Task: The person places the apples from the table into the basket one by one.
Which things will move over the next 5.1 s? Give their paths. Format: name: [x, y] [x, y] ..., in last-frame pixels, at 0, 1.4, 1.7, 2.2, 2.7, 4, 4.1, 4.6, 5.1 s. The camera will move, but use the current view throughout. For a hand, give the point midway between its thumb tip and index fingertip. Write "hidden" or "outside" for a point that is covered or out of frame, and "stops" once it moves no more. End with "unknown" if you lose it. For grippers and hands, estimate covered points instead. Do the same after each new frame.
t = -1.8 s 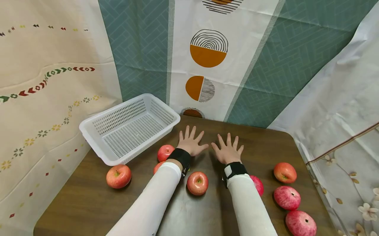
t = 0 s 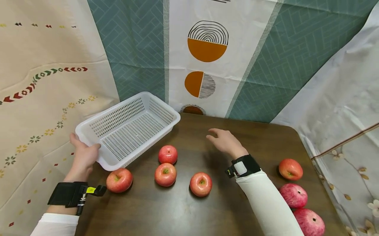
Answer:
white plastic basket: [129, 130] [148, 128] [156, 127] [170, 125] [183, 124] [209, 128] [211, 129] stops
left hand: [83, 138] [105, 129] [113, 126] [129, 137] [144, 131] [173, 132] stops
right hand: [206, 134] [190, 123] [196, 127] [211, 134] [222, 140] [249, 151] stops

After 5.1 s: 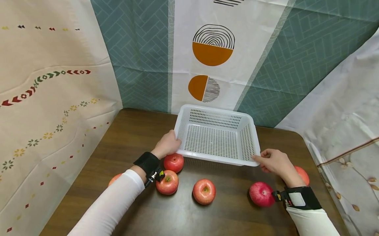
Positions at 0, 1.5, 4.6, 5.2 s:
mottled pink-red apple: [301, 206] [301, 206] [304, 175] [261, 139]
right hand: [256, 160] [292, 185] [299, 171] [257, 141]

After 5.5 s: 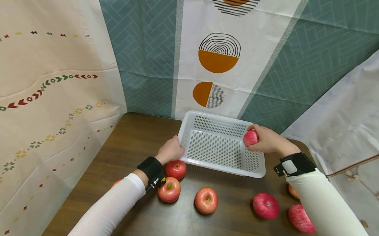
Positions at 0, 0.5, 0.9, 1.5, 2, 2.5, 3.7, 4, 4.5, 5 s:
mottled pink-red apple: [252, 138] [242, 138] [240, 139] [238, 141] stops
right hand: [247, 140] [238, 140] [236, 141] [233, 142] [232, 144] [232, 143] [241, 141] [247, 140] [252, 148] [280, 169]

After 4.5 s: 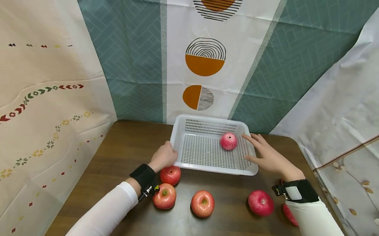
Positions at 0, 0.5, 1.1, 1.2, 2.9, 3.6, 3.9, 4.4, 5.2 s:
mottled pink-red apple: [290, 214] [290, 214] [290, 214] [290, 214] [285, 206] [285, 204] [287, 205] [288, 205] [272, 185]
right hand: [243, 147] [271, 166] [293, 195] [294, 199] [287, 208] [289, 206] [288, 207] [291, 207] [281, 194]

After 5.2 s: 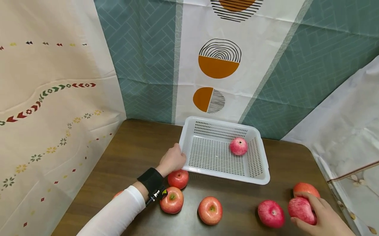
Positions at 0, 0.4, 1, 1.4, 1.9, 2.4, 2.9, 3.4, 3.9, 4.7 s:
mottled pink-red apple: [302, 210] [287, 188] [268, 168] [253, 159] [245, 160] [243, 162] [241, 165] stops
right hand: [293, 206] [277, 186] [259, 167] [247, 159] [239, 160] [236, 164] [235, 166] [234, 167] [235, 169] [237, 167]

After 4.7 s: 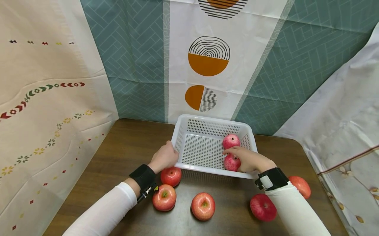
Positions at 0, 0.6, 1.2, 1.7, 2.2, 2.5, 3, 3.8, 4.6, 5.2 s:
orange-red apple: [300, 187] [300, 187] [300, 187] [300, 187] [300, 187] [300, 187] [300, 187] [294, 186] [293, 185] [292, 184]
right hand: [229, 164] [229, 160] [236, 154] [261, 158] [281, 171] [283, 173] [276, 170] [289, 182] stops

